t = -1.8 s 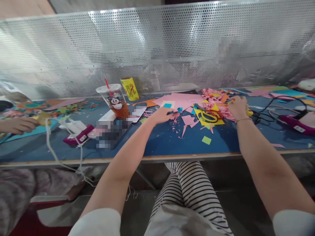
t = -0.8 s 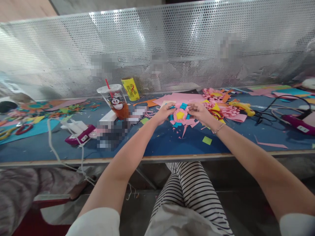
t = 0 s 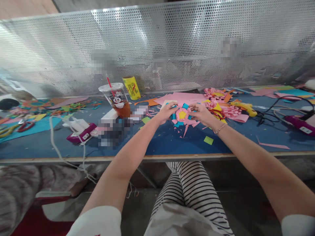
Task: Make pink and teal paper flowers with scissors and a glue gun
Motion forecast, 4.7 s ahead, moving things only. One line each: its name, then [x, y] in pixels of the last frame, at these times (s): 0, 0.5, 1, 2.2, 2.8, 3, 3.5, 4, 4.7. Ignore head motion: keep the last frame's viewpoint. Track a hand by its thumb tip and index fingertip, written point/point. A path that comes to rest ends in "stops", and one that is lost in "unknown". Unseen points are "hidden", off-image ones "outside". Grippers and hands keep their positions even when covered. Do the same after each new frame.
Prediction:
pink and teal paper flower: [182, 115] [182, 112] [180, 107] [177, 110] [179, 119] [178, 122] stops
teal paper strip: [198, 105] [198, 105] [198, 105] [198, 105] [198, 105] [197, 106] [186, 107] [185, 105] [183, 108]
right hand: [188, 113]/[189, 108] [189, 110]/[191, 105] [187, 112]/[189, 109] [200, 109]/[198, 106] [195, 113]/[197, 114] [196, 110]/[196, 114] [188, 109]/[186, 111] [187, 110]/[189, 113] [205, 100]/[204, 101]

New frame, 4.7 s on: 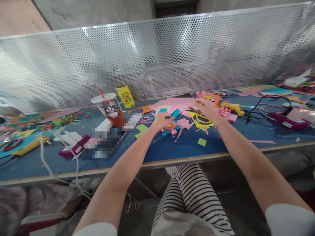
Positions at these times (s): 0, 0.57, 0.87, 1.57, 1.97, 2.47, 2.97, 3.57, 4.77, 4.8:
yellow glue gun: [232, 108] [234, 104] [225, 103] [197, 102] [197, 102] [197, 102] [197, 107] [207, 115] stops
left hand: [174, 117]/[170, 122] [173, 117]/[172, 119] [173, 117]/[173, 116] [175, 120]/[177, 116] [175, 120]/[177, 116] [174, 119]/[176, 115] [175, 117]/[175, 114] [176, 115]/[175, 115] [180, 117]/[176, 122] [180, 117]/[176, 122]
right hand: [196, 104]/[195, 104] [236, 110]/[242, 106] unknown

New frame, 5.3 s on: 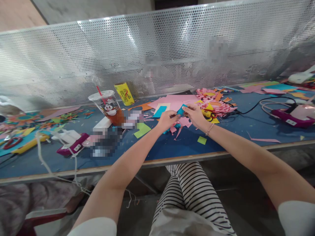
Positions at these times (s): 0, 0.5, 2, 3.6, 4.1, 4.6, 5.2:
yellow glue gun: [207, 113] [207, 113] [196, 111] [196, 98] [221, 100] [232, 103] [234, 105]
teal paper strip: [181, 110] [182, 111] [174, 107] [174, 108] [173, 105] [175, 103] [180, 104]
left hand: [180, 116]/[177, 120] [181, 116]/[176, 121] [174, 113]/[171, 116] [174, 112]/[170, 115] [174, 113]/[173, 113] [175, 116]/[176, 108] [180, 124]/[184, 110]
right hand: [183, 108]/[183, 110] [183, 107]/[184, 109] [195, 115]/[198, 114] [195, 105]/[200, 97] [219, 103]/[226, 105] [238, 104]/[240, 100] [181, 109]/[182, 107]

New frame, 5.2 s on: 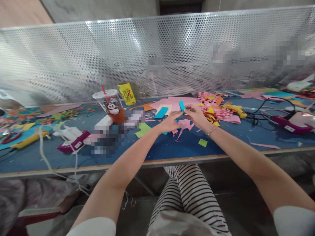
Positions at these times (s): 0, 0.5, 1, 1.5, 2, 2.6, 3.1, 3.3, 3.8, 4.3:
teal paper strip: [182, 106] [180, 114] [179, 118] [180, 117] [180, 109] [184, 107] [188, 105] [193, 103] [200, 102] [204, 102]
left hand: [182, 126]/[187, 112] [173, 116]/[177, 112] [169, 119]/[176, 118] [171, 121]/[178, 120] [172, 120]/[179, 113] [175, 121]/[185, 114] [173, 124]/[173, 119] [172, 125]/[174, 119] [174, 122]/[175, 112] [173, 123]/[175, 114]
right hand: [184, 111]/[184, 109] [187, 110]/[190, 111] [189, 110]/[191, 110] [189, 111]/[189, 109] [189, 112]/[190, 110] [186, 111]/[187, 110] [190, 109]/[193, 108] [194, 107]/[197, 106] [201, 104]/[205, 103] [205, 104]/[210, 102]

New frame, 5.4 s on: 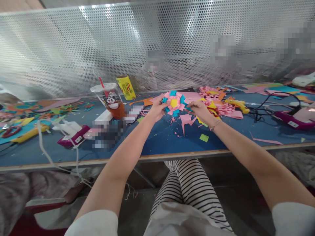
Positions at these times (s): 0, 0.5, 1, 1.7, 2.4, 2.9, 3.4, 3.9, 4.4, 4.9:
right hand: [188, 108]/[188, 107] [187, 108]/[187, 101] stops

